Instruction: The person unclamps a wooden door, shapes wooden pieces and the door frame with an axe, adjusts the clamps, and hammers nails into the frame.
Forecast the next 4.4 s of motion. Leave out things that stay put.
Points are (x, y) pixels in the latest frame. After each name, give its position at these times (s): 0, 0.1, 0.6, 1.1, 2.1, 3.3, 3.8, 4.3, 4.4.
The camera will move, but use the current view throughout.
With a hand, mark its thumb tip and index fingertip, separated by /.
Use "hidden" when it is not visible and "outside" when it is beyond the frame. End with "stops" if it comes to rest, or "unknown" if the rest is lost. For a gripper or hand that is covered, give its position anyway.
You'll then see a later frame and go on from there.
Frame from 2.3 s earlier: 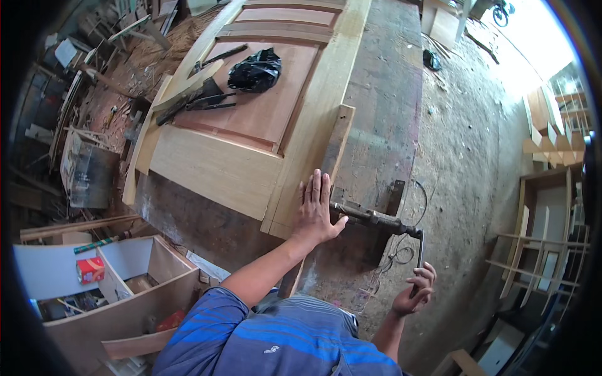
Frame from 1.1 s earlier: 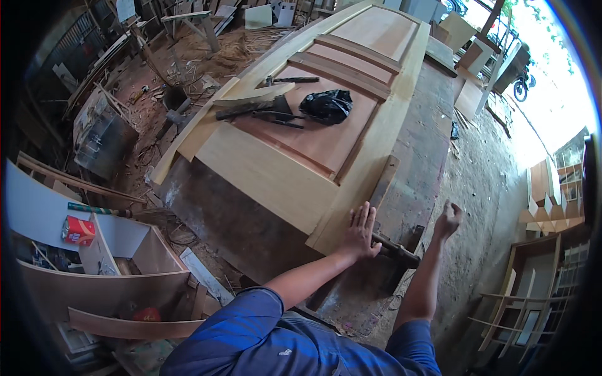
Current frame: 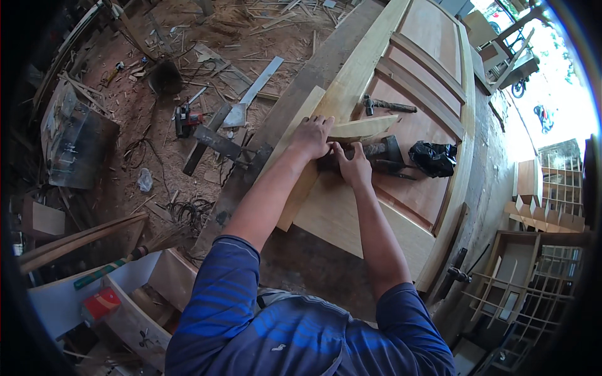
axe with dark wooden handle: (369, 153) (368, 154) (387, 180) (371, 171) (315, 179) (416, 297) (432, 302) (479, 285) (456, 273)
curved pale wood offcut: (360, 128) (361, 127) (307, 176) (286, 167) hidden (395, 241) (429, 274) (434, 273) (435, 275)
left hand: (333, 143)/(330, 119) (334, 144)/(330, 126) (293, 215)/(278, 197) (283, 195)/(262, 168) unknown
right hand: (336, 145)/(353, 144) (338, 153)/(355, 150) (375, 228)/(386, 204) (354, 217)/(363, 197) (318, 208)/(325, 204) (396, 316)/(398, 312) (414, 319)/(418, 314) (459, 298)/(465, 293) (442, 290)/(445, 288)

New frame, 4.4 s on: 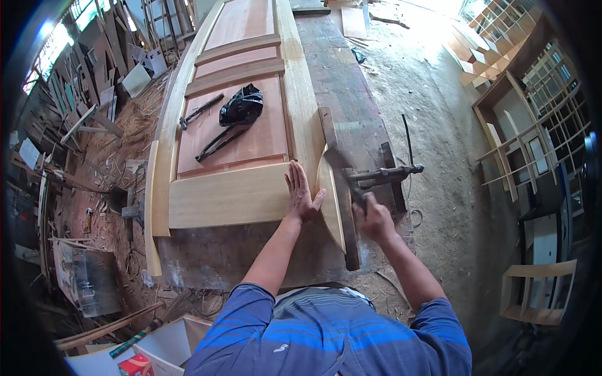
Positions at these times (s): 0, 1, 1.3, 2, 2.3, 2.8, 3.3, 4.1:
axe with dark wooden handle: (348, 176) (341, 176) (344, 180) (300, 182) (294, 182) (299, 222) (290, 264) (280, 249)
curved pale wood offcut: (330, 197) (324, 195) (279, 201) (279, 202) (277, 200) (245, 179) stops
left hand: (324, 192)/(297, 164) (336, 204)/(312, 179) (281, 200)/(261, 181) (285, 203)/(266, 179) (282, 201)/(264, 177) (242, 195)/(233, 170) (244, 191)/(235, 167) (246, 189)/(234, 162)
right hand: (357, 206)/(365, 201) (349, 207)/(356, 205) (350, 213)/(354, 209) (310, 210)/(321, 209) (307, 210)/(317, 208) (287, 243)/(296, 243) (278, 259)/(271, 259) (271, 231)/(261, 231)

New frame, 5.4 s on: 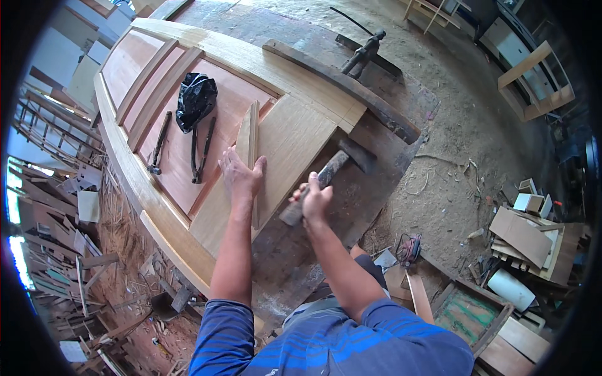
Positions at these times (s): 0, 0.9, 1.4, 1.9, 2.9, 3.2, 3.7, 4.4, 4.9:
axe with dark wooden handle: (330, 171) (352, 116) (321, 111) (323, 117) (298, 172) (278, 200) (300, 277) (265, 250) (264, 244)
curved pale wood offcut: (249, 155) (311, 133) (315, 129) (317, 135) (210, 226) (193, 235) (188, 238) stops
left hand: (263, 158)/(230, 147) (326, 135)/(284, 136) (333, 125)/(286, 132) (332, 126)/(287, 132) (230, 238)/(201, 244) (213, 241)/(186, 250) (212, 240)/(181, 250) stops
right hand: (310, 171)/(309, 183) (367, 137)/(366, 126) (350, 121)/(350, 113) (351, 124)/(352, 116) (321, 175)/(318, 159) (301, 201)/(299, 180) (314, 272)/(300, 260) (280, 249)/(269, 231) (278, 243)/(270, 222)

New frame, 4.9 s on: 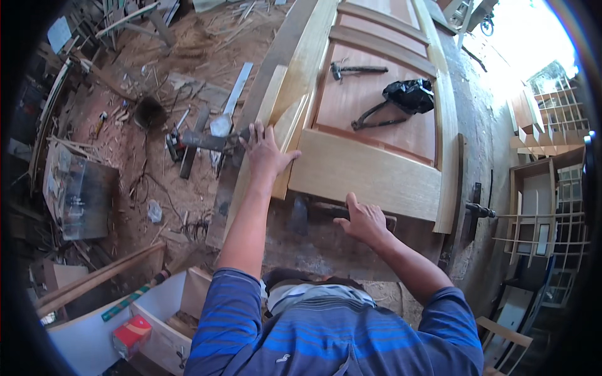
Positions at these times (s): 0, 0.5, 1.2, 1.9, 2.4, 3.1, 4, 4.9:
axe with dark wooden handle: (327, 210) (350, 231) (365, 198) (399, 228) (406, 227) (421, 217) (455, 231) (443, 232)
curved pale wood offcut: (289, 127) (303, 155) (313, 159) (311, 159) (314, 159) (368, 177) (390, 198) (385, 169)
left hand: (296, 154)/(267, 125) (309, 172)/(287, 146) (310, 182)/(297, 152) (312, 181)/(296, 149) (313, 176)/(297, 146) (354, 192)/(350, 165) (397, 214)/(409, 184) (409, 191)/(413, 164)
right hand: (337, 223)/(351, 207) (352, 254)/(366, 248) (353, 223)/(357, 219) (382, 246)/(386, 245) (395, 244)/(397, 243) (421, 235)/(419, 238) (452, 250)/(456, 239) (439, 249)/(443, 242)

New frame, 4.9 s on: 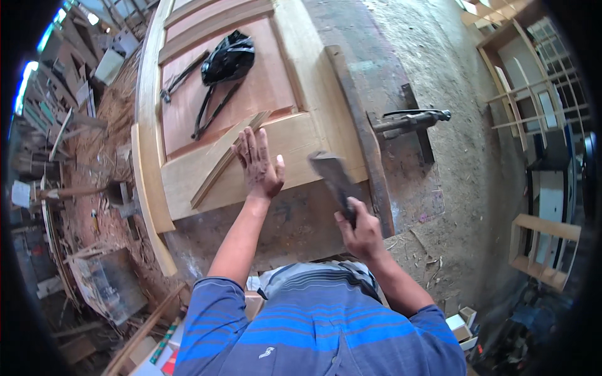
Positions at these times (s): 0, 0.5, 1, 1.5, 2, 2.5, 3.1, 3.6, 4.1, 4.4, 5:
axe with dark wooden handle: (340, 188) (333, 187) (331, 186) (334, 186) (363, 201) (331, 198) (329, 151) (322, 144) stops
metal screw clamp with crank handle: (419, 119) (419, 119) (419, 119) (419, 119) (419, 119) (419, 119) (419, 119) (419, 119) (414, 121) (408, 132) (409, 130)
long brown wooden batten: (365, 136) (365, 136) (365, 136) (365, 136) (365, 136) (365, 136) (365, 136) (365, 136) (361, 132) (363, 126) (356, 124)
left hand: (279, 157)/(259, 129) (279, 155)/(259, 127) (281, 153)/(263, 125) (281, 149)/(266, 123) (278, 153)/(265, 127) (274, 153)/(261, 127) (276, 152)/(263, 129) (279, 147)/(266, 127) (369, 135)/(342, 110) (370, 140)/(341, 114) (363, 142)/(335, 116)
right hand: (339, 215)/(347, 200) (339, 211)/(348, 205) (336, 210)/(345, 208) (335, 206)/(348, 203) (351, 219)/(356, 218) (334, 221)/(344, 214) (324, 168)/(335, 175) (390, 192)/(391, 190) (450, 97)/(446, 96) (438, 119)/(423, 127) (447, 122)/(432, 111)

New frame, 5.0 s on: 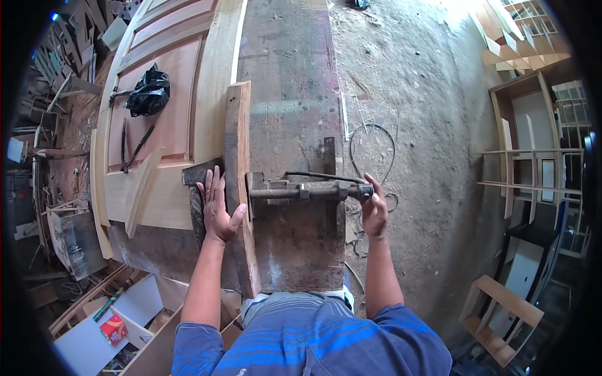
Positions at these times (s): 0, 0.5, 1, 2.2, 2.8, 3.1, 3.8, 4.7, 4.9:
metal screw clamp with crank handle: (329, 192) (332, 189) (341, 191) (344, 178) (344, 177) (348, 181) (351, 191) (340, 204) (339, 200)
long brown wooden batten: (238, 188) (238, 190) (239, 192) (238, 191) (245, 186) (239, 179) (242, 166) stops
right hand: (375, 197)/(367, 176) (343, 170)/(350, 170) (416, 112)/(404, 121) (374, 201)/(368, 221) (386, 222)/(378, 236) (391, 221)/(385, 244) (449, 203)/(439, 213) (354, 112)/(361, 123) (350, 116)/(358, 124)

